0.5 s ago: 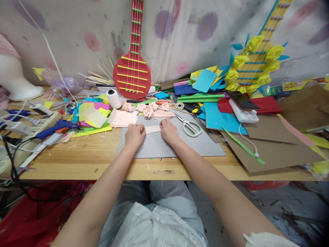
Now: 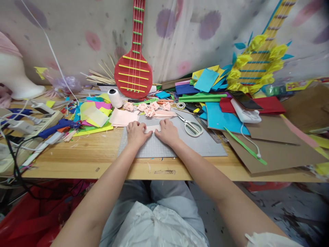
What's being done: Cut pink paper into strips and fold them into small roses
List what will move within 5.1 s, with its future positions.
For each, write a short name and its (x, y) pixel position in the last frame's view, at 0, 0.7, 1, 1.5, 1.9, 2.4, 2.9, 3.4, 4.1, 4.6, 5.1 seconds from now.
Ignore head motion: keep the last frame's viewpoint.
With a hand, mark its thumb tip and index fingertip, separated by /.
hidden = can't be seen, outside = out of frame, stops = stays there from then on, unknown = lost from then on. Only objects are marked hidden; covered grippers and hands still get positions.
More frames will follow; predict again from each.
left hand: (151, 131)/(146, 129) (140, 129)/(141, 122) (145, 131)/(143, 122) (143, 130)/(144, 123) (144, 130)/(144, 124) (145, 126)/(141, 122) (141, 128)/(140, 118) (144, 130)/(141, 121) (147, 123)/(144, 117) (143, 128)/(144, 122) (145, 133)/(146, 133)
right hand: (157, 130)/(160, 125) (168, 126)/(164, 120) (162, 128)/(160, 120) (160, 131)/(155, 123) (157, 130)/(154, 127) (157, 128)/(155, 128) (158, 131)/(152, 124) (157, 132)/(152, 129) (159, 127)/(155, 125) (155, 133)/(151, 133) (153, 130)/(154, 131)

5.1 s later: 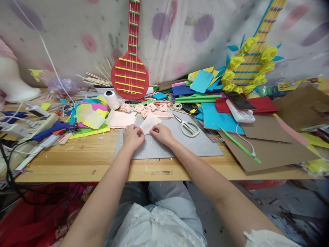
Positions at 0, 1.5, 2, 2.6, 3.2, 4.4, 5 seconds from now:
pale pink paper strip: (149, 124) (149, 124) (149, 123) (152, 128) (152, 131) (154, 129) (154, 129)
left hand: (142, 134)/(143, 135) (141, 134)/(147, 132) (141, 134)/(146, 132) (144, 133)/(149, 128) (148, 133)/(153, 129) (151, 132)/(152, 125) (151, 132)/(152, 132)
right hand: (150, 131)/(151, 132) (155, 130)/(153, 126) (155, 130)/(152, 125) (159, 130)/(155, 122) (156, 137)/(151, 127) (155, 137)/(154, 119) (155, 138)/(153, 119)

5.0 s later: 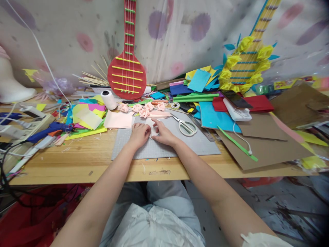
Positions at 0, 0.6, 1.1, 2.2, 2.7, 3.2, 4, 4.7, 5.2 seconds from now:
left hand: (149, 132)/(150, 132) (150, 132)/(149, 132) (150, 135)/(150, 132) (150, 136)/(149, 131) (140, 132)/(147, 128) (146, 127)/(147, 121) (152, 121)/(158, 117) (146, 133)/(152, 125) (150, 133)/(151, 127)
right hand: (153, 137)/(151, 119) (152, 137)/(151, 119) (154, 137)/(151, 119) (152, 134)/(150, 120) (152, 134)/(150, 121) (166, 125)/(165, 116) (161, 124)/(164, 115) (162, 131)/(157, 125) (157, 133)/(154, 125)

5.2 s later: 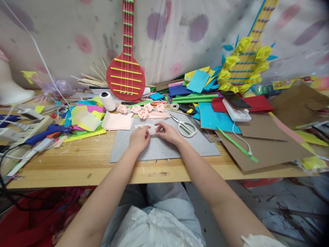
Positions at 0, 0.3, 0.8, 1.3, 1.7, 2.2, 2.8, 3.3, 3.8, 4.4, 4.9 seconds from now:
left hand: (149, 135)/(151, 128) (151, 133)/(150, 126) (151, 135)/(150, 128) (150, 133)/(148, 126) (150, 134)/(147, 126) (150, 134)/(149, 131) (151, 135)/(150, 134) (141, 131)/(142, 125) (142, 129)/(142, 122) (145, 125)/(147, 116) (148, 115)/(149, 105)
right hand: (156, 135)/(153, 126) (154, 133)/(154, 126) (154, 135)/(153, 128) (155, 134)/(154, 127) (155, 133)/(154, 128) (156, 133)/(154, 130) (154, 133)/(153, 132) (159, 133)/(154, 131) (156, 132)/(155, 122) (157, 128)/(158, 121) (161, 128)/(161, 122)

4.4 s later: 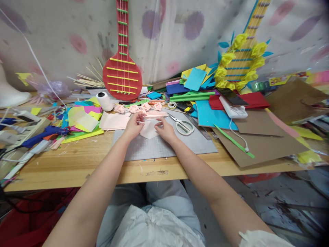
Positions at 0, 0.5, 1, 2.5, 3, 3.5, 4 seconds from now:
left hand: (143, 125)/(145, 116) (145, 115)/(146, 105) (140, 129)/(143, 122) (148, 133)/(150, 130) (149, 132)/(150, 134) (148, 134)/(151, 134) (145, 133)/(148, 126)
right hand: (155, 127)/(156, 120) (159, 128)/(159, 121) (159, 133)/(152, 131) (153, 131)/(154, 128) (153, 131)/(153, 130) (158, 131)/(155, 129) (166, 126)/(161, 121)

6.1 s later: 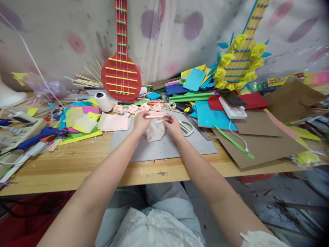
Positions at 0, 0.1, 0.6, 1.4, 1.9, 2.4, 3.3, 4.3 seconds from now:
pale pink paper strip: (156, 130) (156, 127) (153, 126) (147, 127) stops
left hand: (148, 120)/(150, 115) (141, 116)/(142, 110) (143, 130)/(145, 128) (139, 133)/(140, 128) (142, 128)/(140, 130) (143, 129)/(140, 131) (146, 129)/(144, 129) (135, 129)/(137, 124)
right hand: (164, 122)/(164, 117) (167, 120)/(168, 117) (164, 125)/(163, 120) (156, 131)/(152, 128) (154, 128)/(153, 124) (154, 128)/(154, 127) (151, 129)/(152, 127) (160, 126)/(159, 118)

